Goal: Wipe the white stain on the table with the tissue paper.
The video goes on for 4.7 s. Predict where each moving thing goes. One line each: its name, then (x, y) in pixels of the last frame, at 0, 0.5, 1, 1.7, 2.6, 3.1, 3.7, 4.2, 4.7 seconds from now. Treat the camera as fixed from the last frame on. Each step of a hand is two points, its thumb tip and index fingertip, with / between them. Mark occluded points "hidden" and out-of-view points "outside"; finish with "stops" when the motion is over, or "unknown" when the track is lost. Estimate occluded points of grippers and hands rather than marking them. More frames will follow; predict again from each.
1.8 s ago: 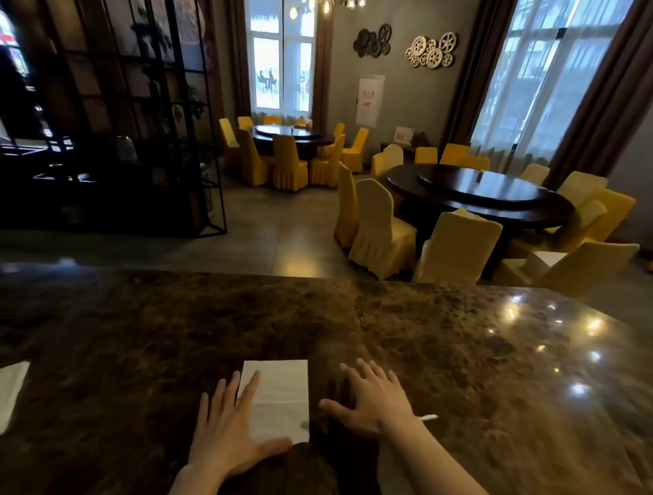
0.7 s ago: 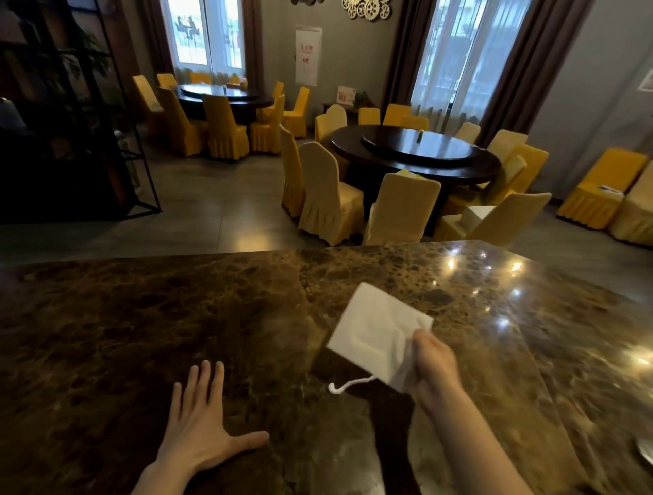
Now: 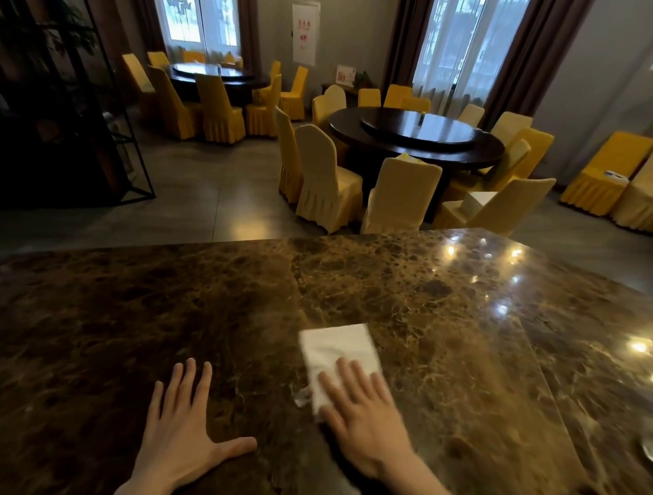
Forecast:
white tissue paper: (340, 362) (314, 375) (368, 358) (405, 349) (413, 354) (412, 358) (405, 365) (388, 369) (364, 375)
right hand: (327, 401)/(327, 365) (303, 421)/(305, 387) (354, 389)/(357, 358) (410, 370)/(399, 363) (419, 383)/(420, 361) (419, 367)/(420, 377) (395, 386)/(390, 382) (379, 399)/(375, 381) (348, 397)/(348, 402)

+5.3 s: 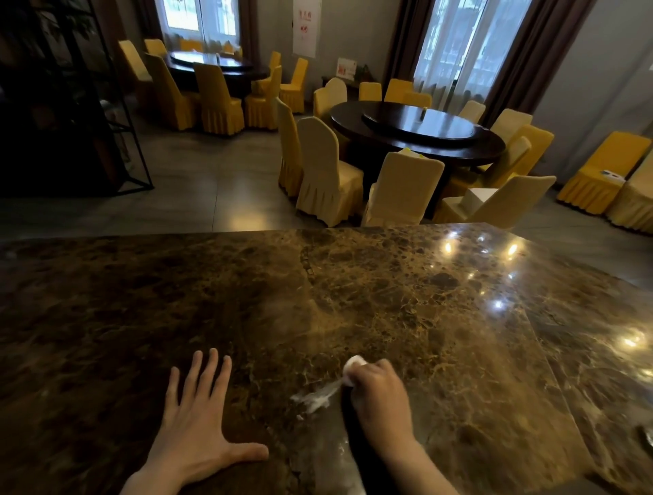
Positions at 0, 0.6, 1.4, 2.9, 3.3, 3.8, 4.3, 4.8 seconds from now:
white tissue paper: (354, 368) (340, 375) (339, 386) (369, 364) (396, 362) (387, 366) (380, 367) (331, 380)
left hand: (272, 447)/(223, 351) (272, 445)/(222, 351) (267, 445)/(218, 352) (267, 425)/(225, 352) (263, 413)/(225, 352) stops
right hand: (353, 390)/(350, 391) (343, 388)/(330, 374) (349, 383)/(337, 374) (366, 378)/(358, 377) (396, 377)/(386, 373) (383, 385)/(375, 377) (370, 395)/(361, 385) (318, 414)/(312, 399)

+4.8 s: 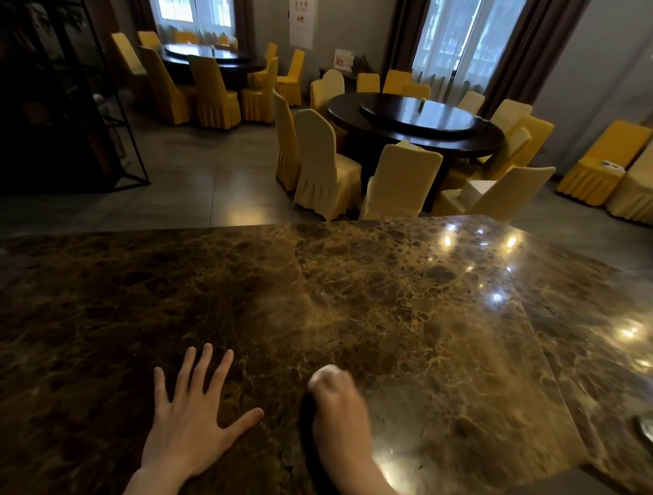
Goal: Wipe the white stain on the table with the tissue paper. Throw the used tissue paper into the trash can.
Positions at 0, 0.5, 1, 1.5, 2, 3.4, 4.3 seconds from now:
white tissue paper: (324, 375) (282, 377) (320, 387) (335, 364) (351, 348) (374, 483) hidden
right hand: (312, 409)/(305, 394) (275, 411)/(265, 396) (321, 407)/(317, 408) (337, 380)/(335, 383) (352, 370)/(355, 374) outside/(368, 458) outside

